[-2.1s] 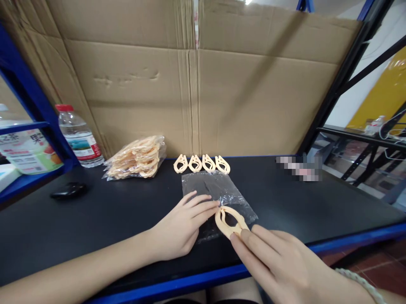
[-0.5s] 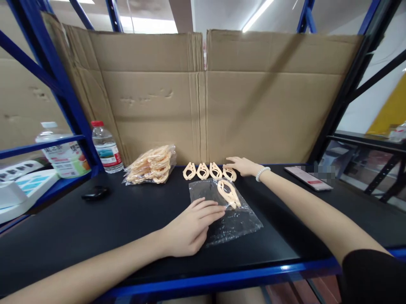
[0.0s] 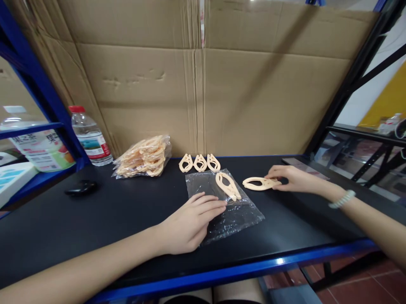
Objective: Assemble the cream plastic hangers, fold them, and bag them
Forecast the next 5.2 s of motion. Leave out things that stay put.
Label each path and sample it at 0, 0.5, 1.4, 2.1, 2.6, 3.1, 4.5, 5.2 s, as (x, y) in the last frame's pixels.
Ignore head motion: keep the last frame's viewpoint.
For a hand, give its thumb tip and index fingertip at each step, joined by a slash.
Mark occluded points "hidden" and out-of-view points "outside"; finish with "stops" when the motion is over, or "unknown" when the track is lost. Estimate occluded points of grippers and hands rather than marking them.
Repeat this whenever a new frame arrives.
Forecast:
cream folded plastic hanger: (261, 183) (280, 192) (233, 225) (206, 195) (203, 190) stops
cream folded plastic hanger: (213, 163) (213, 163) (213, 163) (213, 163) (213, 163) (213, 163) (226, 163) (255, 182)
left hand: (204, 225)/(229, 213) (205, 224)/(232, 209) (203, 227)/(213, 219) (200, 232)/(212, 198) (205, 231)/(209, 203) (206, 230)/(212, 205) (202, 232)/(216, 210) (198, 244)/(222, 227)
right hand: (273, 186)/(264, 182) (304, 203)/(298, 200) (255, 256)/(247, 256) (212, 214)/(203, 207) (266, 184)/(253, 182) (303, 152)/(299, 155) (237, 163)/(229, 164) (264, 192)/(260, 186)

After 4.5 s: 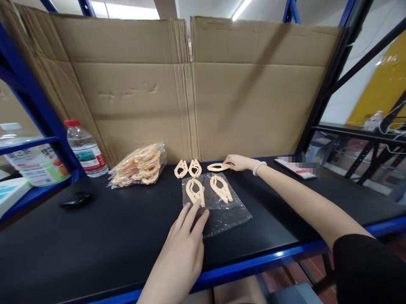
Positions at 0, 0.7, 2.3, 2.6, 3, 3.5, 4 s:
cream folded plastic hanger: (219, 167) (246, 183) hidden (231, 217) (223, 191) (224, 195) (224, 195)
left hand: (196, 235)/(210, 212) (193, 246)/(215, 228) (205, 237)/(218, 211) (205, 235)/(219, 205) (205, 234)/(216, 207) (202, 240)/(215, 222) (194, 235)/(205, 224)
right hand: (230, 166)/(224, 167) (256, 192)/(252, 187) unknown

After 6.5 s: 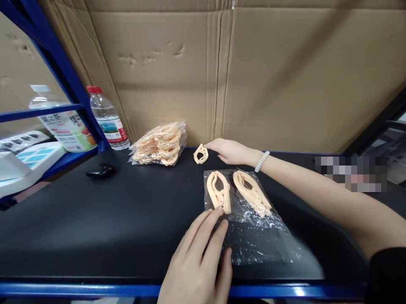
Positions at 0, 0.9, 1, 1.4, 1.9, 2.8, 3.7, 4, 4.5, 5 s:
cream folded plastic hanger: (201, 154) (201, 157) (202, 157) (217, 156) (242, 157) (254, 161) (251, 199) (249, 223) (237, 192) (243, 190)
left hand: (221, 247)/(229, 223) (220, 248)/(229, 224) (221, 248)/(229, 223) (226, 246)/(230, 221) (229, 246)/(232, 221) (228, 246)/(231, 220) (218, 243)/(233, 215) (217, 244)/(230, 213) (220, 244)/(233, 214) (198, 242)/(210, 222)
right hand: (220, 153)/(203, 150) (209, 156)/(195, 151) (212, 156)/(199, 153) (226, 157)/(218, 155) (252, 163)/(245, 161) (276, 170)/(260, 161) unknown

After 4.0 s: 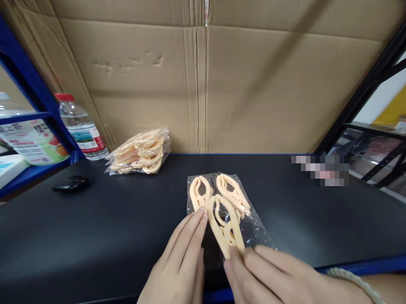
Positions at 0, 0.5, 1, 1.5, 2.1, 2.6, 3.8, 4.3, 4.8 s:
cream folded plastic hanger: (233, 194) (233, 194) (233, 194) (238, 210) (238, 210) (210, 183) (171, 238) (179, 228) (183, 196)
cream folded plastic hanger: (201, 194) (201, 194) (201, 194) (197, 215) (198, 220) (209, 212) (214, 219) (217, 206) (213, 188)
cream folded plastic hanger: (225, 226) (216, 197) (220, 195) (221, 210) (220, 211) (209, 192) (187, 230) (197, 219) (196, 191)
clear plastic bag: (225, 217) (225, 217) (225, 217) (218, 216) (217, 219) (210, 202) (193, 232) (197, 219) (198, 191)
left hand: (196, 252)/(207, 219) (199, 252)/(210, 219) (174, 253)/(186, 230) (178, 245)/(179, 247) (186, 245)/(194, 249) (206, 259)/(221, 239) (167, 215)/(163, 204) (174, 202)/(169, 199) (179, 175)/(179, 178)
right hand: (239, 287)/(230, 285) (221, 238)/(222, 237) (284, 232)/(262, 212) (261, 224)/(262, 230) (263, 231)/(244, 223) (229, 176)/(226, 181) (207, 193)/(213, 191) (207, 177)/(212, 178) (208, 168)/(209, 171)

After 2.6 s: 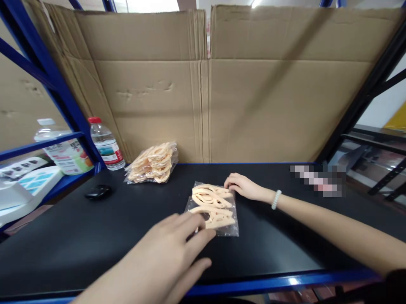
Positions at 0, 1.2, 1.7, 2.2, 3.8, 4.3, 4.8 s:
cream folded plastic hanger: (214, 192) (179, 240) (186, 232) (190, 202) hidden hidden hidden
cream folded plastic hanger: (213, 218) (217, 225) (219, 213) (216, 196) hidden hidden hidden
cream folded plastic hanger: (213, 201) (195, 233) (203, 223) (202, 199) hidden hidden hidden
clear plastic bag: (213, 209) (198, 235) (202, 224) (203, 199) hidden (154, 148) (154, 148)
left hand: (209, 253)/(220, 239) (178, 219)/(175, 210) (184, 209)/(179, 206) (187, 185)/(187, 187) unknown
right hand: (231, 186)/(227, 190) (211, 201)/(216, 199) (211, 186)/(215, 188) (212, 178)/(213, 181) (181, 142)/(182, 146) (216, 174)/(215, 177) (221, 184)/(218, 187)

